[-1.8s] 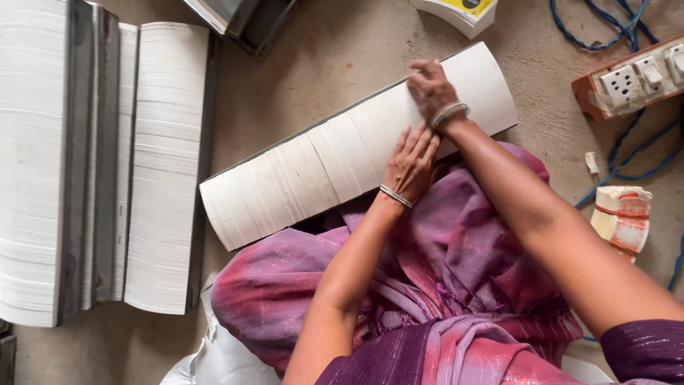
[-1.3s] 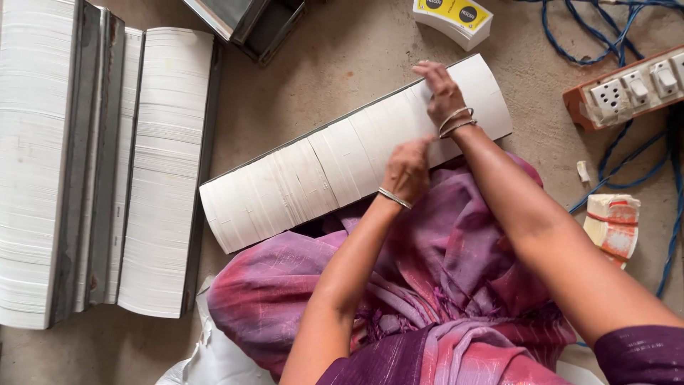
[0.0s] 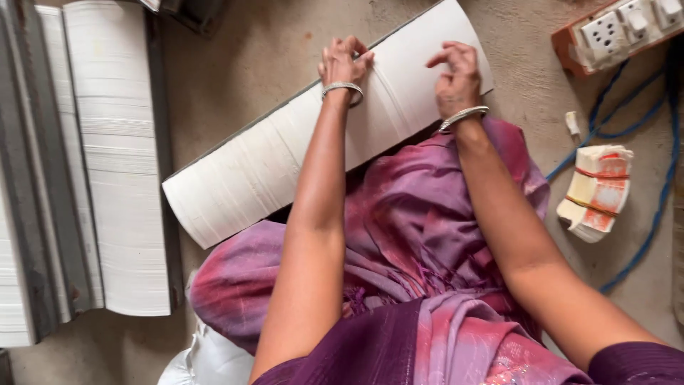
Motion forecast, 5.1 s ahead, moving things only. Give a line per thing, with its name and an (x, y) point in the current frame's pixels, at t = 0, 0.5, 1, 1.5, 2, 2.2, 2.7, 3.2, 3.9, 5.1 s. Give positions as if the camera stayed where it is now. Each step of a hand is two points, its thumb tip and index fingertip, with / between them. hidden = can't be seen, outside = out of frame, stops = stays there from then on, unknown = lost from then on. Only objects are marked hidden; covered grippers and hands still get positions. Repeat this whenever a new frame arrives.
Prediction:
long metal tray packed with white paper cup blanks: (326, 128) (326, 128) (326, 128) (326, 128) (324, 122) (313, 119) (319, 108) (320, 110) (318, 115) (305, 132)
left hand: (372, 56)/(362, 54) (367, 52)/(361, 48) (387, 105)/(378, 72) (296, 154)/(299, 148) (168, 190)/(187, 206) (164, 186)/(185, 209) (137, 239)/(172, 219) (145, 242)/(183, 218) (165, 222)/(152, 234) (351, 138)/(346, 108)
right hand: (449, 84)/(431, 69) (412, 130)/(402, 73) (400, 110)/(403, 62) (358, 36)/(353, 38) outside outside outside outside outside (337, 58)/(334, 57)

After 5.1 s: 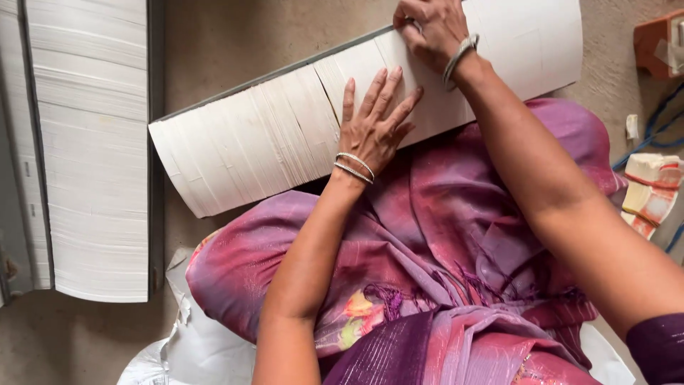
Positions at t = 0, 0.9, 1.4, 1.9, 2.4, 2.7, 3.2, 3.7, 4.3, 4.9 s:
paper bundle tied with red rubber bands: (650, 192) (650, 192) (650, 192) (471, 139) (296, 87) (211, 31) (176, 124) (150, 169) (72, 176) (344, 78)
left hand: (412, 123)/(422, 86) (418, 151)/(436, 110) (411, 145)/(412, 116) (331, 155)/(318, 117) (250, 127)/(246, 120) (130, 123)/(145, 113) (77, 162)/(86, 145) (49, 193)/(56, 173) (36, 225)/(36, 207) (146, 120)/(162, 105)
right hand: (411, 23)/(408, 22) (426, 24)/(404, 23) unknown

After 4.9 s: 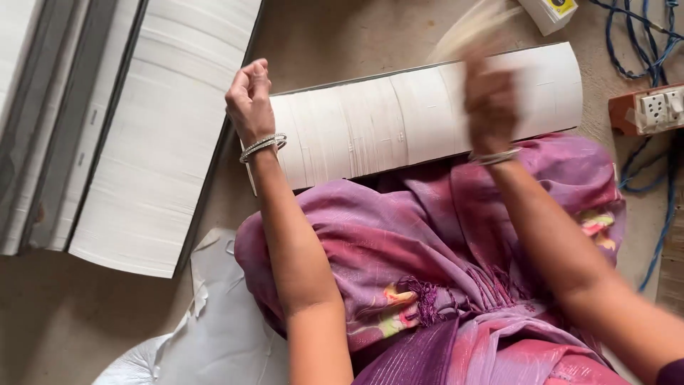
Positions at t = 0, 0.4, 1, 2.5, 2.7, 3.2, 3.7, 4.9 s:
paper bundle tied with red rubber bands: (476, 34) (549, 16) (573, 12) (578, 48) (661, 36) (624, 57) stops
left hand: (257, 63)/(265, 61) (252, 70)/(260, 70) (260, 70)/(269, 71) (258, 83)/(264, 84) (244, 88)/(250, 90) (245, 89)/(248, 95) (244, 89)/(247, 92) (229, 83)/(233, 87)
right hand: (477, 76)/(519, 49) (525, 64)/(561, 26) (548, 52)/(566, 20) (581, 45)/(588, 49) (635, 55)/outside (548, 70)/(535, 64) (545, 74)/(533, 69) (555, 77)/(560, 62)

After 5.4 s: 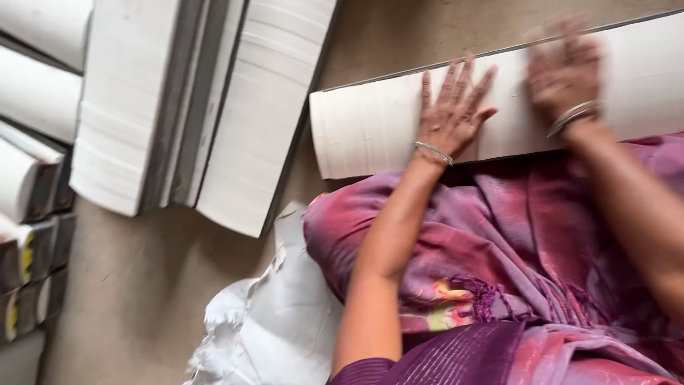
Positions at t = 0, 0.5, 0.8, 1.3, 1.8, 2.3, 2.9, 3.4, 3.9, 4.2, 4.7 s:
long metal tray packed with white paper cup blanks: (513, 98) (513, 98) (513, 98) (513, 98) (513, 98) (513, 98) (513, 98) (513, 98) (525, 85) (518, 91) (533, 94)
left hand: (496, 112)/(495, 70) (302, 95)/(310, 85) (315, 83)/(325, 77) (314, 86)/(317, 84) (332, 151)/(321, 86) (377, 143)/(350, 88) (400, 100)/(391, 72) (474, 95)/(468, 60) (345, 96)/(326, 115) (360, 114)/(319, 118) (641, 111)/outside
right hand: (535, 67)/(539, 32) (517, 78)/(527, 44) (528, 76)/(534, 54) (512, 77)/(521, 61) (503, 76)/(519, 68) (498, 81)/(513, 55) (546, 78)/(567, 47) (624, 63)/(666, 45) (650, 68)/(667, 77) (627, 92)/(677, 76) (626, 129)/outside

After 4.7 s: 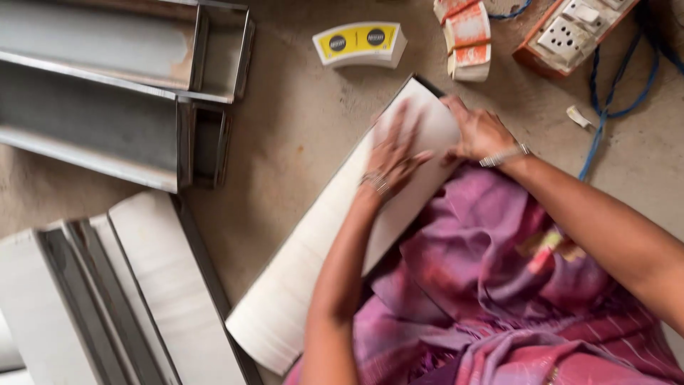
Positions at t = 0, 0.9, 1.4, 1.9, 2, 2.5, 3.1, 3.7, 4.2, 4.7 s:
small stack of yellow Nescafe cup blanks: (357, 41) (357, 41) (362, 41) outside outside (490, 17) (468, 42) (473, 85) (481, 76) (492, 103)
left hand: (431, 154)/(417, 108) (451, 117)/(448, 111) (454, 123)/(453, 111) (456, 126)/(457, 115) (456, 126)/(455, 115) (457, 128)/(455, 116) (456, 130)/(458, 115) (451, 132)/(449, 115) (452, 136)/(450, 119) (453, 136)/(447, 122)
right hand: (442, 163)/(446, 103) (362, 44)/outside (362, 57)/(365, 20) (439, 29)/outside (454, 26)/outside (459, 39)/(459, 28) (448, 51)/(448, 42) (455, 91)/(459, 63) (465, 80)/(466, 72) (452, 89)/(469, 77)

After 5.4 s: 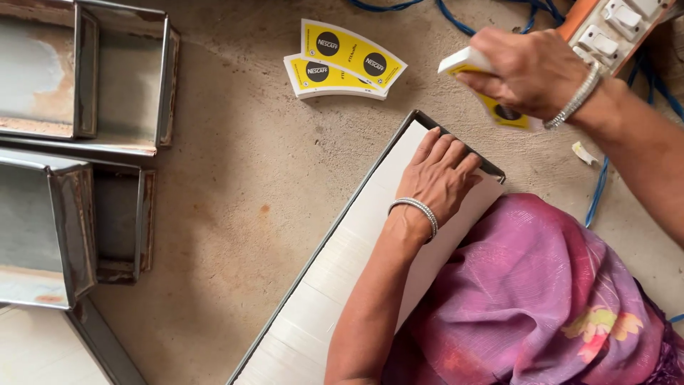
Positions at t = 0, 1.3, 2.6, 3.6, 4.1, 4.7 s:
paper bundle tied with red rubber bands: hidden hidden hidden outside (438, 12) (552, 46)
small stack of yellow Nescafe cup blanks: (492, 88) (458, 138) hidden hidden hidden hidden
left hand: (479, 178)/(475, 159) (473, 179)/(480, 161) (432, 141)/(419, 111) (479, 159)/(480, 122) (461, 216)/(479, 179) (414, 260)/(405, 221)
right hand: (458, 84)/(478, 63) (407, 123)/(434, 117) (487, 165)/(504, 148) outside (448, 84)/(429, 37) (499, 101)/(547, 50)

